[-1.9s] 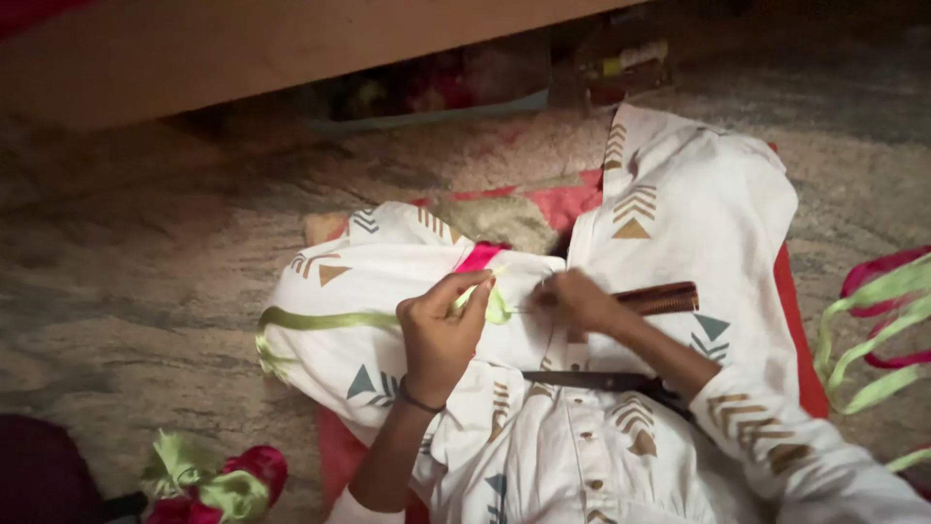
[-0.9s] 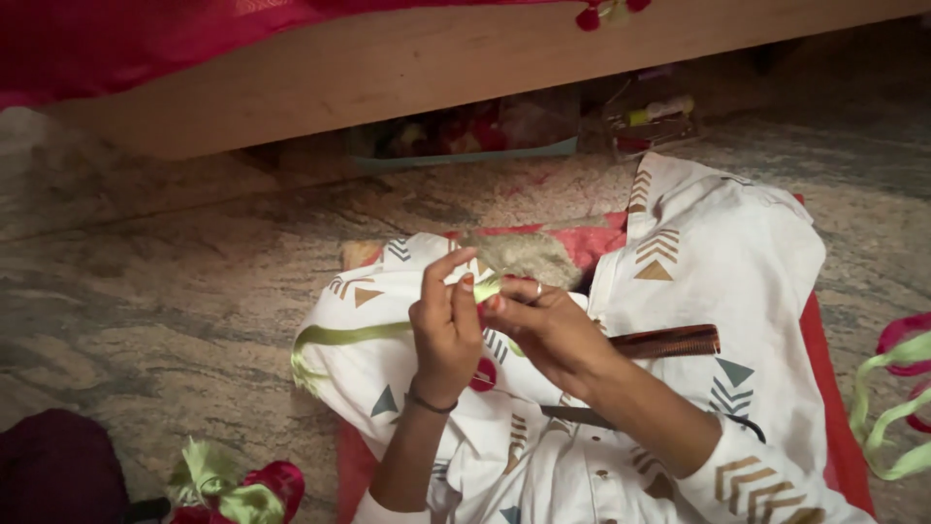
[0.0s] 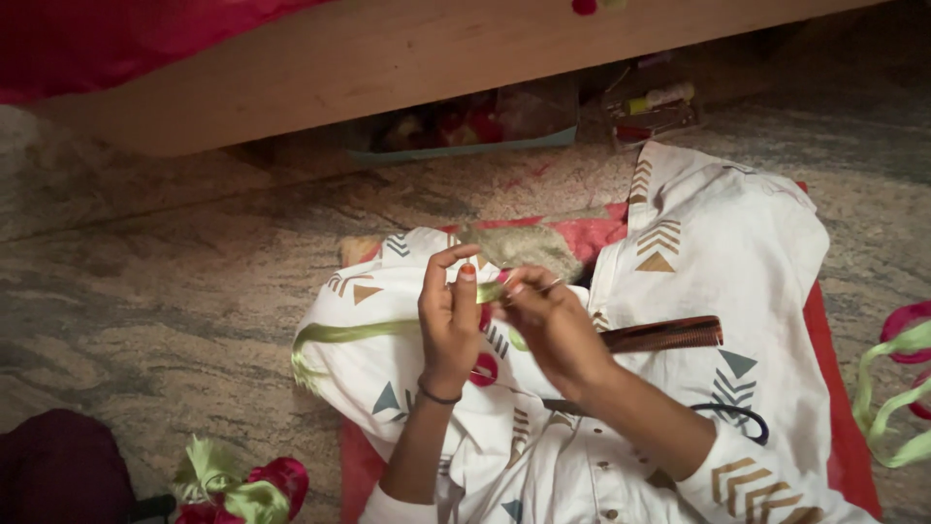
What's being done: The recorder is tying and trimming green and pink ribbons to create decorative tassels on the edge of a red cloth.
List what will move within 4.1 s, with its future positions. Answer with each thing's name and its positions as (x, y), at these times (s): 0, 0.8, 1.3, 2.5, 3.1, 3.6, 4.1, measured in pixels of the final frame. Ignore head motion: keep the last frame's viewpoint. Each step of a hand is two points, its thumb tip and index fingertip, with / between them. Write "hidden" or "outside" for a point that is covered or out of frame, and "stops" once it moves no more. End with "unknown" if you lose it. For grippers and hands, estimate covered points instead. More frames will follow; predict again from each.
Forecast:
long sewing needle: hidden (515, 287) hidden (559, 270) (532, 269) (497, 267) (494, 271)
left hand: (464, 270)/(473, 252) (516, 296)/(499, 271) (536, 330)/(545, 317) (509, 276)/(512, 271) (507, 274)/(512, 270) (477, 270)/(480, 262) (466, 270)/(476, 274)
right hand: (517, 285)/(510, 279) (518, 309)/(506, 310) (555, 320)/(549, 322) (551, 274)/(561, 276) (554, 268)/(563, 275) (519, 270)/(532, 285) (514, 272)/(524, 290)

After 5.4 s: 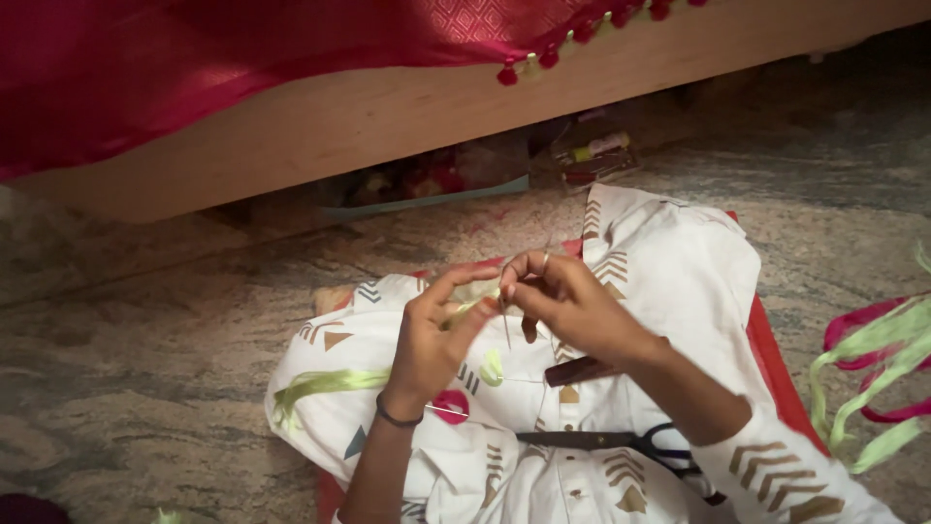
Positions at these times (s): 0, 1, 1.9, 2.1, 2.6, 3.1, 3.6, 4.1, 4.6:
light green silk thread bundle: (364, 378) (376, 375) (378, 378) (356, 371) (359, 363) (471, 244) (531, 204) (576, 245) (571, 265)
long sewing needle: (506, 323) (513, 305) (500, 309) (491, 294) (483, 300) (530, 177) (557, 152) (625, 179) (595, 193)
left hand: (478, 291)/(495, 279) (493, 292)/(490, 290) (488, 302)/(482, 305) (439, 287)/(428, 279) (472, 296)/(478, 298) (416, 329)/(428, 316) (475, 298)/(477, 282) (571, 228)/(576, 197) (553, 228)/(553, 220)
right hand: (508, 288)/(508, 292) (512, 290)/(502, 290) (508, 307)/(499, 314) (507, 303)/(498, 307) (493, 315)/(490, 302) (537, 182)/(534, 189) (561, 161)/(565, 148) (601, 205)/(599, 199) (594, 181)/(587, 188)

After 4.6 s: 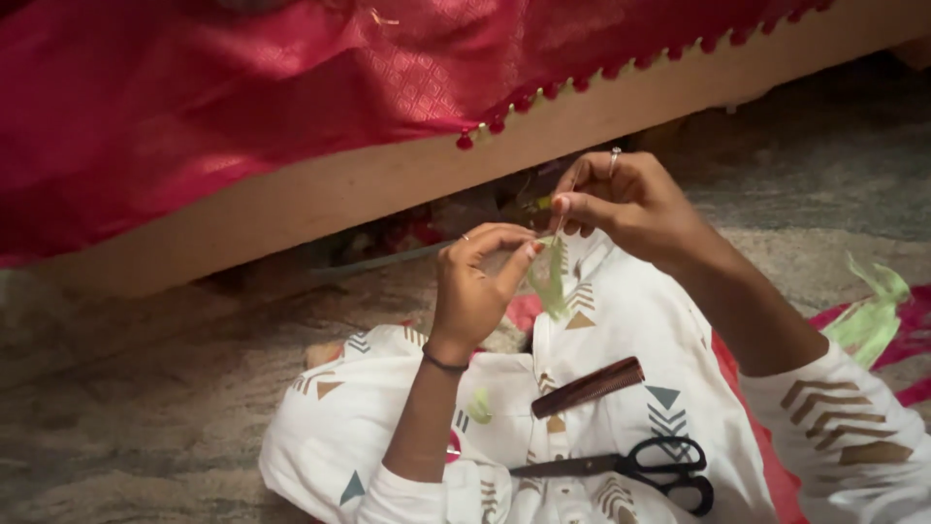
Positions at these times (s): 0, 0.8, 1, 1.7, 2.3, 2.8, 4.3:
light green silk thread bundle: (550, 277) (607, 240) (665, 239) (658, 302) (646, 311) (638, 317) (638, 310)
long sewing needle: (563, 211) (630, 159) (662, 186) hidden hidden hidden hidden
brown comb: (588, 389) (573, 382) (589, 393) (663, 335) (686, 293) (747, 264) (703, 266)
left hand: (530, 245)/(530, 239) (627, 192)/(633, 184) (667, 213)/(675, 206) (608, 359)/(613, 358) (596, 352)/(603, 354) (586, 360)/(593, 363) (589, 362)/(595, 366)
right hand: (561, 200)/(556, 208) (582, 366)/(574, 336) (618, 386)/(607, 377) (658, 349)/(648, 337) (664, 322)/(661, 314) (730, 278)/(728, 269) (701, 291)/(700, 293)

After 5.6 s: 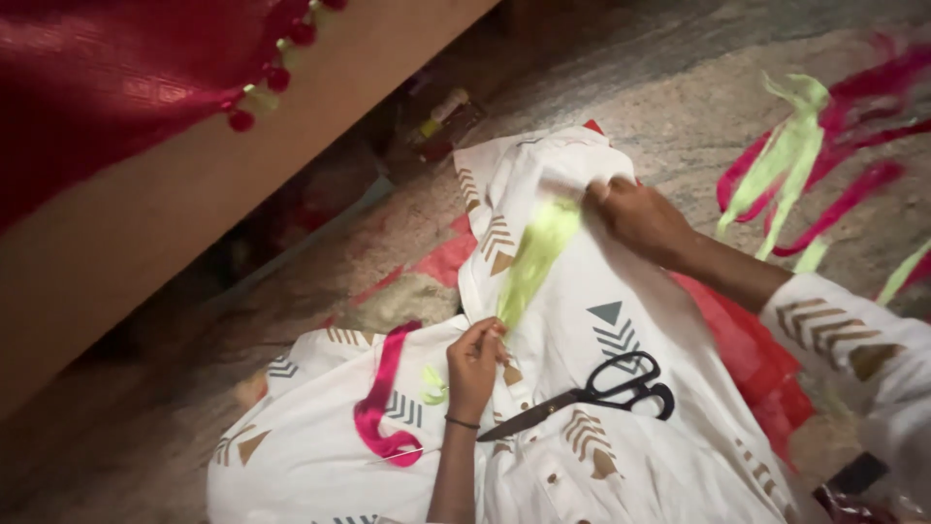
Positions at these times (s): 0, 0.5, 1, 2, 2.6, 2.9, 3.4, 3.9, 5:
light green silk thread bundle: (535, 259) (540, 264) (539, 262) (525, 266) (532, 262) (522, 270) (513, 260) (459, 319) (387, 223)
long sewing needle: hidden hidden hidden hidden hidden hidden hidden (404, 232) (366, 77)
brown comb: (572, 191) (579, 206) (599, 202) (565, 227) (591, 195) (596, 172) (452, 446) stops
left hand: (497, 334)/(506, 327) (496, 329)/(506, 326) (494, 331)/(504, 327) (503, 333)/(514, 324) (501, 344)/(504, 322) (487, 343)/(493, 325) (496, 272)/(507, 261) (417, 276)/(422, 262) (419, 286)/(417, 284)
right hand: (590, 219)/(594, 208) (603, 232)/(600, 217) (613, 209)/(604, 198) (594, 243)/(587, 235) (611, 205)/(616, 204) (628, 185)/(622, 182) (512, 268)/(491, 238) (393, 208)/(384, 210) (359, 46)/(327, 29)

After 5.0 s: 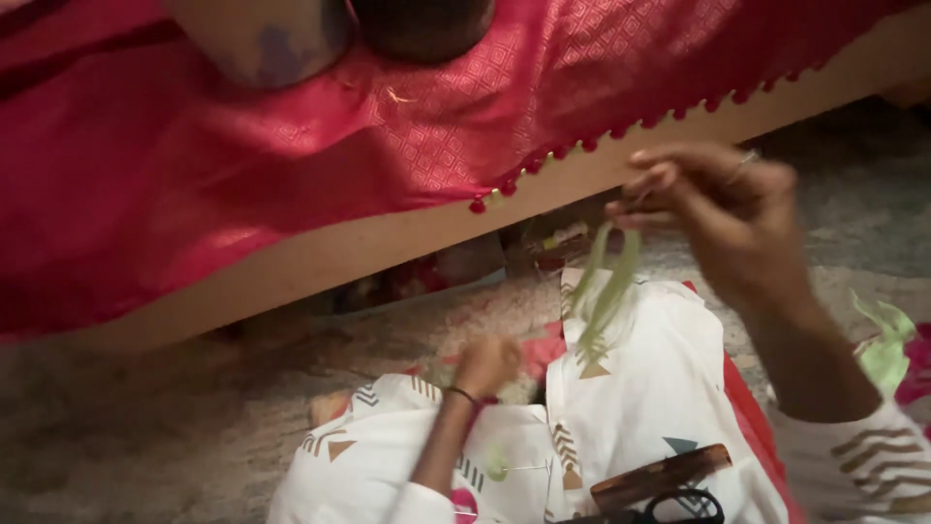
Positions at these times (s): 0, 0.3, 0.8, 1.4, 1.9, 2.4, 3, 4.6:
light green silk thread bundle: (608, 288) (512, 281) (485, 270) (482, 270) (465, 276) (460, 258) (473, 237) (489, 126)
long sewing needle: (640, 196) (488, 237) (465, 228) (463, 226) (453, 186) (457, 200) (468, 202) hidden
left hand: (519, 345)/(516, 343) (459, 211)/(457, 208) (448, 212)/(448, 215) (446, 213)/(449, 213) (449, 212)/(448, 214) (438, 186)/(452, 220) (450, 213)/(441, 187) (465, 209)/(447, 176)
right hand: (647, 179)/(628, 163) (493, 246)/(488, 242) (473, 232)/(469, 224) (470, 233)/(466, 225) (466, 216)/(492, 176) (472, 199)/(466, 198) (483, 203)/(481, 194) unknown

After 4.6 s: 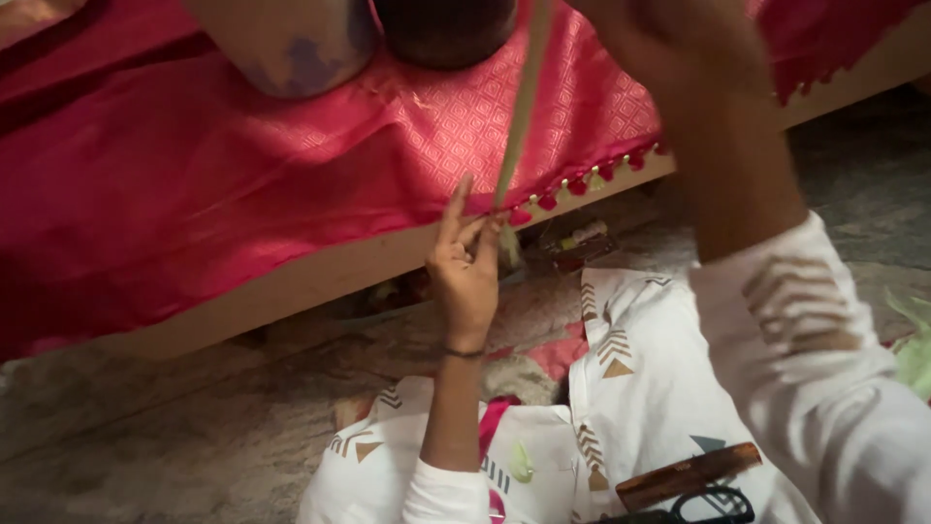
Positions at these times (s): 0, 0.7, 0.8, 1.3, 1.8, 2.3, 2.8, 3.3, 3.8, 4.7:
light green silk thread bundle: (516, 138) (490, 235) (490, 244) (494, 256) (502, 255) (505, 248) (499, 260) (489, 251) (503, 244) (489, 267)
brown comb: (688, 476) (688, 476) (688, 476) (688, 476) (661, 484) (614, 254) (579, 193) (587, 231) (604, 248) (608, 439)
left hand: (494, 222)/(475, 189) (482, 233)/(469, 246) (480, 238)/(467, 242) (486, 215)/(500, 226) (491, 209)/(506, 222) (490, 204)/(503, 212) (478, 207)/(488, 212) (474, 204)/(488, 210) (497, 213)/(506, 218) (490, 245)/(504, 243)

